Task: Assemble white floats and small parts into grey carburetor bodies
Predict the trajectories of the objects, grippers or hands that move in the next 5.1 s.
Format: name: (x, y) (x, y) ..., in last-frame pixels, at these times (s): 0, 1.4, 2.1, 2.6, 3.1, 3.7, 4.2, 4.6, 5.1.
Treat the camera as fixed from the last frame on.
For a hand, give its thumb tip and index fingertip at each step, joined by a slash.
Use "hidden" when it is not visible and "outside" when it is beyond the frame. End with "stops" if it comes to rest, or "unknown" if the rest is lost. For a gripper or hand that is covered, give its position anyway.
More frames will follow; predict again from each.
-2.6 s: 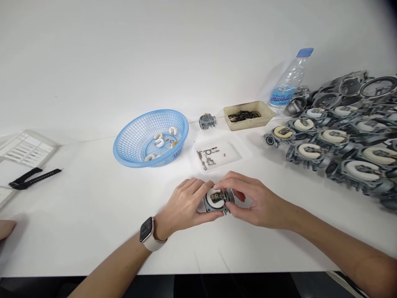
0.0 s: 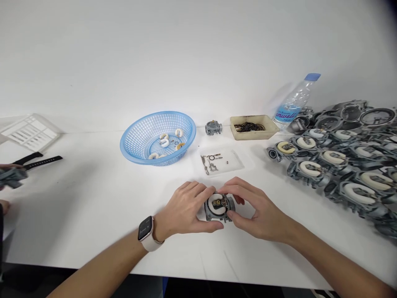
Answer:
grey carburetor body: (11, 176) hidden hidden (214, 186) (224, 198) (207, 199) (213, 201) (206, 203) (205, 200)
left hand: (226, 228)/(216, 194) (44, 145)/(33, 142) unknown

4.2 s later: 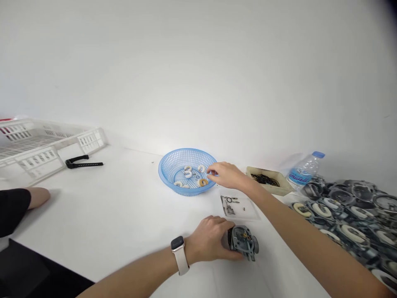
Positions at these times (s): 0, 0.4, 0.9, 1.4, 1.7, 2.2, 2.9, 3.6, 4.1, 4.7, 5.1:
black float: hidden hidden hidden hidden hidden hidden (230, 194) (240, 238) stops
left hand: (245, 264)/(235, 232) (237, 263)/(237, 227) (240, 263)/(235, 229) (240, 265)/(233, 232) (239, 264)/(234, 229) (238, 264)/(234, 228) (237, 261)/(236, 229) (238, 250)/(236, 234) (240, 247)/(242, 230) stops
right hand: (208, 176)/(209, 174) (187, 178)/(187, 173) (197, 182)/(197, 179) (197, 183)/(196, 179) (196, 186)/(195, 182) (197, 186)/(197, 183) (233, 195)/(225, 190) (245, 228)/(233, 235) (244, 200)/(239, 198) (223, 208)/(223, 206) (222, 209)/(222, 204)

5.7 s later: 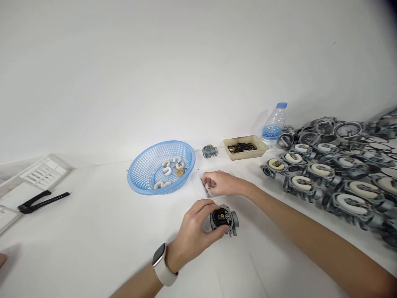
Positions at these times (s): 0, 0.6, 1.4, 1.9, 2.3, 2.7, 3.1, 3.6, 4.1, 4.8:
small metal pin: hidden hidden hidden hidden hidden hidden (222, 178) (227, 204) stops
left hand: (225, 225)/(222, 209) (226, 228)/(223, 210) (227, 229)/(223, 210) (229, 231)/(221, 211) (229, 232)/(222, 211) (230, 233)/(222, 212) (228, 229)/(221, 209) (224, 224)/(220, 207) stops
right hand: (206, 189)/(206, 185) (208, 193)/(208, 188) (216, 193)/(207, 188) (218, 191)/(213, 191) (218, 189)/(213, 191) (217, 190)/(210, 191) (224, 178)/(223, 180) (230, 205)/(230, 205) (227, 205)/(227, 204) (228, 209)/(221, 205)

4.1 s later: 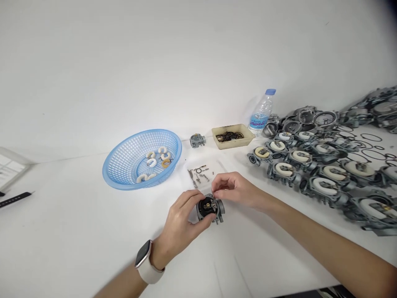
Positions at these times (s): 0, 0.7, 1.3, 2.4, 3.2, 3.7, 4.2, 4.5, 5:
left hand: (211, 212)/(208, 198) (212, 211)/(209, 200) (211, 211)/(209, 200) (212, 216)/(206, 197) (188, 186)/(185, 193) (186, 188)/(183, 196) (213, 227)/(205, 201) (211, 222)/(204, 200) (211, 221)/(205, 201)
right hand: (214, 195)/(215, 194) (215, 200)/(208, 195) (222, 211)/(212, 200) (230, 180)/(223, 175) (228, 193)/(226, 198) (230, 192)/(224, 195) (222, 211)/(211, 202) stops

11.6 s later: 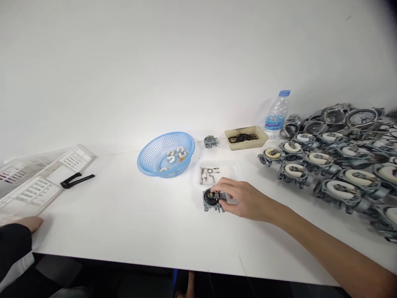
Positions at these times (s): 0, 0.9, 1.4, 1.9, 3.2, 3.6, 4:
right hand: (223, 199)/(211, 194) (223, 199)/(212, 194) (223, 199)/(212, 193) (223, 199)/(212, 194) (222, 200)/(211, 194) (222, 200)/(210, 191) (225, 200)/(209, 186)

